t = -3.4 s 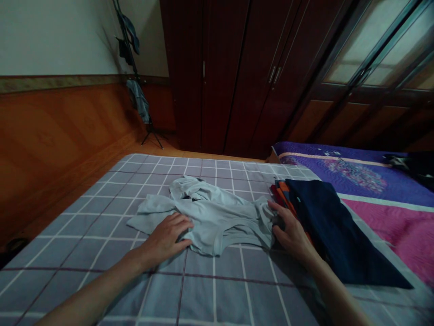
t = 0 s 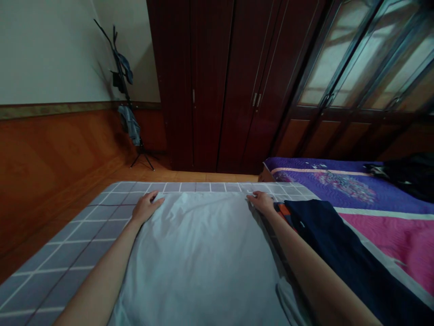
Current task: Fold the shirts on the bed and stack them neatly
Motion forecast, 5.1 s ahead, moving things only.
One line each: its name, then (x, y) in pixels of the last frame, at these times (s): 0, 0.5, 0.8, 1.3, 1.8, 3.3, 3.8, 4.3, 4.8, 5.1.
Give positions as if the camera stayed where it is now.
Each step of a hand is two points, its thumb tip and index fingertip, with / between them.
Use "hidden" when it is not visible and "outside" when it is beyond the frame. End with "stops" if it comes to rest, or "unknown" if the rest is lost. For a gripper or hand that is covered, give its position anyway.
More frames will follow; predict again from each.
light gray T-shirt with black logo: (203, 258) (204, 251) (205, 251) (209, 244) (206, 245) (203, 244) (202, 242) (206, 246) stops
left hand: (163, 198)/(160, 192) (160, 192)/(158, 194) (163, 193)/(161, 194) (165, 195)/(167, 192) (162, 193)/(160, 194) (165, 198)/(160, 198) (158, 189)/(153, 192) (159, 188)/(155, 192) (170, 189)/(170, 191) (176, 198)/(177, 191)
right hand: (248, 195)/(252, 193) (251, 190)/(252, 193) (251, 190)/(251, 193) (248, 190)/(250, 192) (249, 192)/(250, 195) (251, 195)/(251, 194) (253, 186)/(252, 189) (251, 188)/(251, 189) stops

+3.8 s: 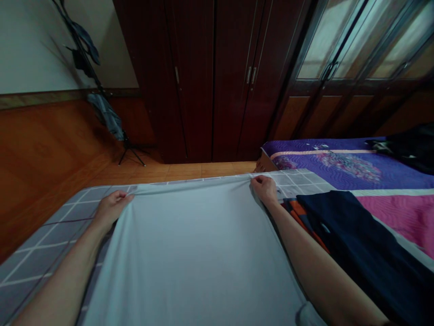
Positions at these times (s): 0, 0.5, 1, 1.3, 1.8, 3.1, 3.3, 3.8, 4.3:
light gray T-shirt with black logo: (198, 255) (202, 259) (206, 260) (205, 258) (199, 260) (208, 302) (208, 300) (204, 310) outside
left hand: (135, 196)/(130, 199) (137, 195)/(134, 199) (150, 196)/(151, 197) (160, 205)/(162, 194) (154, 205)/(152, 193) outside outside outside outside
right hand: (255, 180)/(253, 182) (252, 182)/(252, 183) (251, 184)/(251, 186) (251, 182)/(251, 183) (227, 195)/(229, 182) (226, 194)/(228, 183) (226, 194)/(228, 183) (226, 195)/(228, 183) (228, 208)/(228, 191)

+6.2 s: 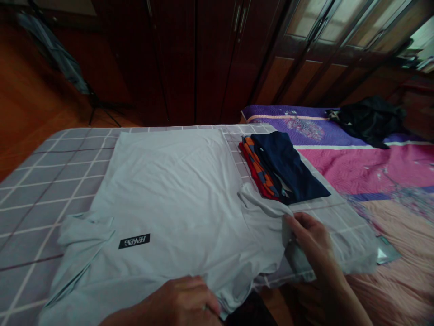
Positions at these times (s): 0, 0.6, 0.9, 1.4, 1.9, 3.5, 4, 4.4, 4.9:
light gray T-shirt with black logo: (175, 210) (176, 212) (174, 210) (173, 209) (172, 209) (173, 210) (173, 209) (177, 203) (180, 193)
left hand: outside/(225, 314) (236, 293)/(250, 264) (219, 215)/(214, 201) (223, 223)/(222, 230) (245, 186)/(245, 188) (248, 190)/(246, 189) (251, 194)/(248, 189) (203, 195)/(207, 184) (79, 283)/(77, 264)
right hand: (285, 215)/(287, 222) (276, 221)/(271, 212) (254, 254)/(247, 233) (283, 265)/(275, 262) (291, 271)/(283, 269) (250, 257)/(246, 262) (239, 274)/(233, 271) unknown

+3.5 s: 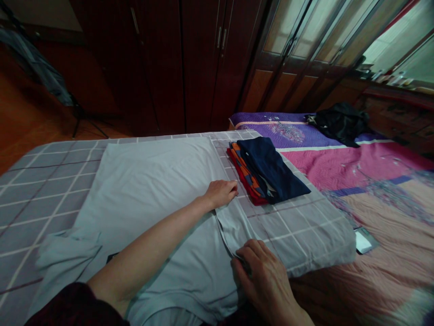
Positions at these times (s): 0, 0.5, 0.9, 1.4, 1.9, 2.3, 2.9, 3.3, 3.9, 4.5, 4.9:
light gray T-shirt with black logo: (163, 219) (163, 218) (167, 211) (169, 202) (169, 198) (169, 195) (169, 195) (168, 195) (174, 195) stops
left hand: (237, 193)/(235, 192) (240, 196)/(236, 193) (193, 201)/(196, 190) (59, 309)/(57, 288) unknown
right hand: (240, 259)/(237, 264) (230, 276)/(224, 274) unknown

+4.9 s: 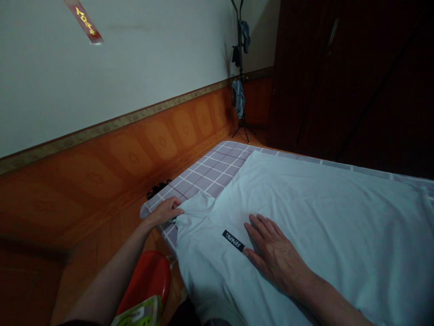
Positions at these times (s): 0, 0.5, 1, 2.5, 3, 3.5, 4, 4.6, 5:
left hand: (183, 210)/(179, 209) (191, 212)/(193, 209) (208, 214)/(216, 212) (175, 237)/(177, 237) (169, 240)/(168, 246) (196, 235)/(195, 241) (199, 215)/(198, 219) (214, 206)/(221, 203) (221, 215)/(225, 208)

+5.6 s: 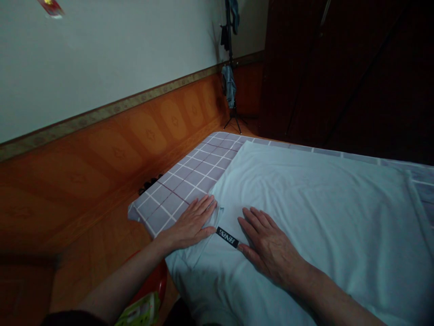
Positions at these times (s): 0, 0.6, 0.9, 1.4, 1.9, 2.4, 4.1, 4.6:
light gray T-shirt with black logo: (288, 231) (288, 231) (288, 231) (288, 231) (288, 231) (277, 250) (279, 248) (284, 219)
left hand: (214, 231)/(218, 205) (204, 279)/(215, 233) (188, 308)/(211, 254) (183, 278)/(211, 272) (175, 262)/(198, 266) (177, 264)/(197, 265) (193, 227)/(201, 235) (249, 159)/(253, 161)
right hand: (242, 244)/(239, 221) (269, 251)/(262, 219) outside/(350, 280) outside outside outside outside (390, 198)/(389, 199)

